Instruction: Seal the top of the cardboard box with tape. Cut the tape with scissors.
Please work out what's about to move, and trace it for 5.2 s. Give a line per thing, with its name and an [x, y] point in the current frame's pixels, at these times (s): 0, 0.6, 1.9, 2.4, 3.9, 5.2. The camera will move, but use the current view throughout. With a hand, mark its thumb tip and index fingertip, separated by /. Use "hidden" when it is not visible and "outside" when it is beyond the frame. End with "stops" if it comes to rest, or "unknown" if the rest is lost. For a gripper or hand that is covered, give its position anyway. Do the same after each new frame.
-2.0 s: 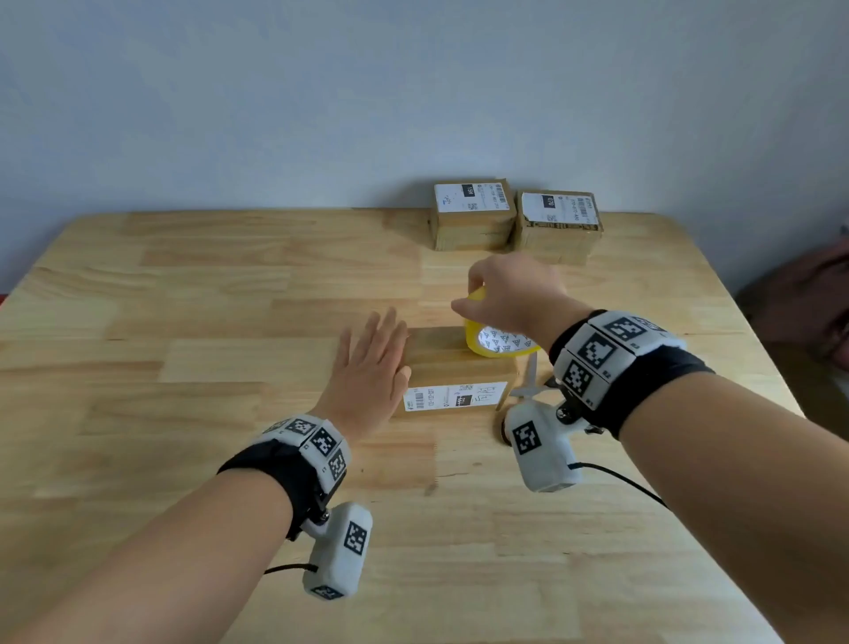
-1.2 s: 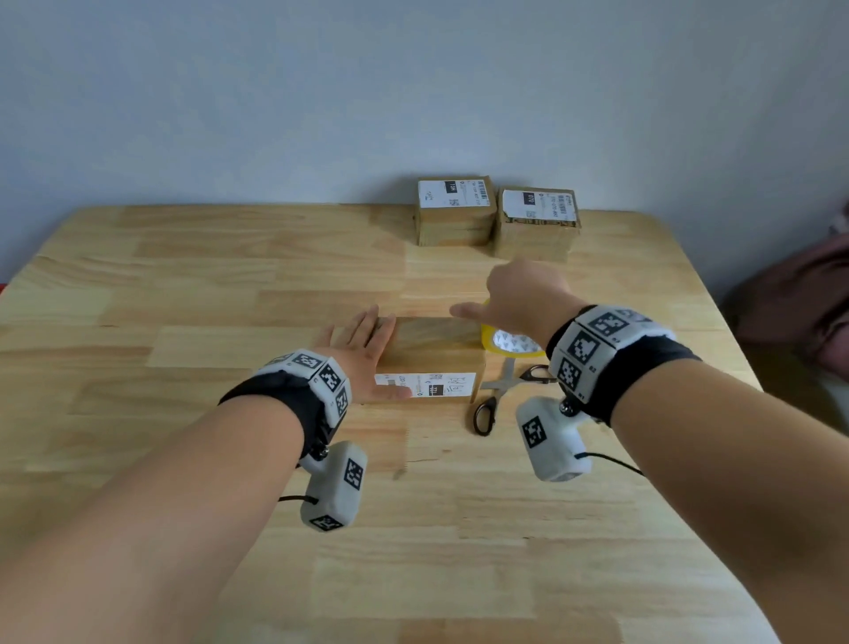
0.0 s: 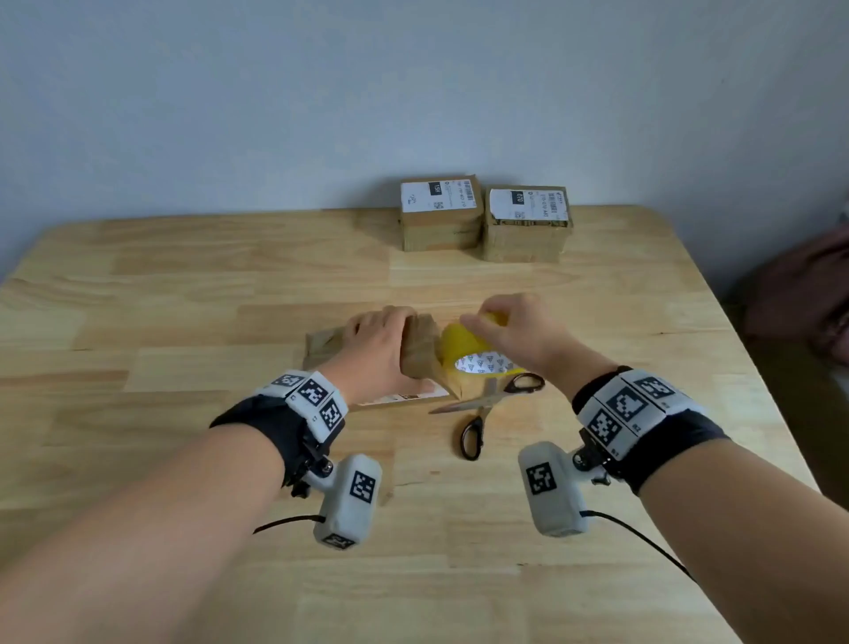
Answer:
cardboard box with white label: [382, 363] [381, 369] [405, 351] [394, 321] [391, 299] [391, 299]
yellow tape roll: [480, 349] [376, 322] [499, 351] [442, 397] [417, 392] [355, 359]
black-handled scissors: [487, 401] [487, 401] [487, 401] [487, 401] [484, 405] [390, 239]
left hand: [441, 383]/[415, 308] [368, 378]/[358, 321] [389, 364]/[382, 302] [404, 330]/[416, 309] [412, 343]/[404, 287] [373, 306]/[382, 283]
right hand: [455, 314]/[476, 338] [317, 263]/[364, 289] [436, 319]/[499, 328] [437, 323]/[441, 331] [495, 418]/[503, 416] [401, 273]/[411, 247]

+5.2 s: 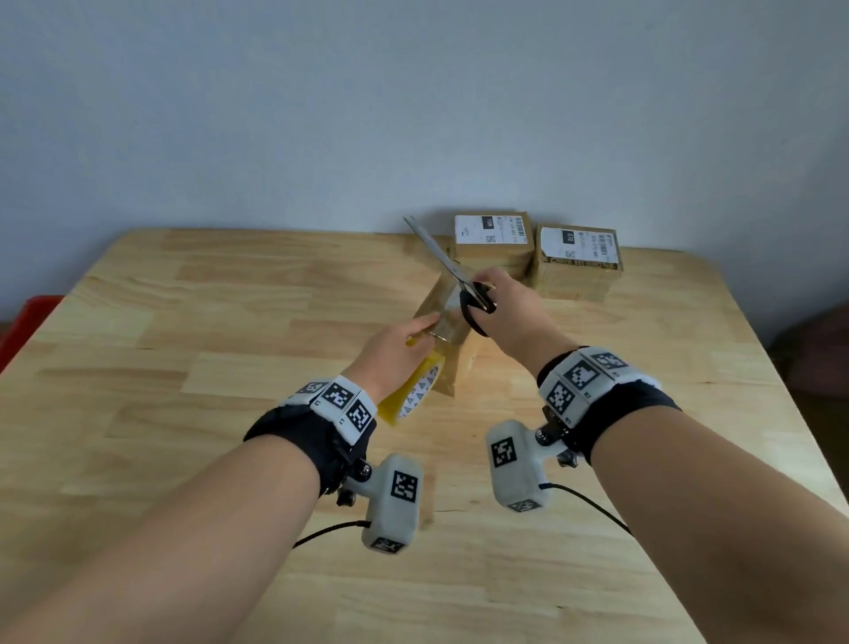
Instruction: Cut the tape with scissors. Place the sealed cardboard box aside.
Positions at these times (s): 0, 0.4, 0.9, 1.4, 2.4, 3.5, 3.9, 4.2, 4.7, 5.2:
cardboard box with white label: [448, 325] [448, 325] [448, 325] [448, 325] [448, 325] [442, 331] [447, 334] [470, 302] [399, 221] [402, 232]
yellow tape roll: [413, 385] [409, 385] [406, 385] [402, 389] [400, 408] [388, 388] [385, 411] stops
black-handled scissors: [459, 275] [522, 375] [515, 389] [483, 376] [519, 440] [505, 435] stops
left hand: [435, 335]/[442, 314] [434, 338]/[446, 310] [433, 341]/[443, 311] [432, 343]/[443, 310] [439, 376]/[448, 314] [389, 403]/[390, 371] [407, 446]/[400, 424] [413, 339]/[400, 333] [367, 244]/[351, 243] [375, 248]/[361, 251]
right hand: [464, 306]/[473, 282] [515, 371]/[520, 397] [501, 382]/[518, 412] [465, 376]/[480, 395] [526, 476]/[531, 425] [435, 339]/[435, 289] [439, 344]/[461, 315] [523, 295]/[533, 291] [438, 248]/[450, 230] [447, 251]/[436, 245]

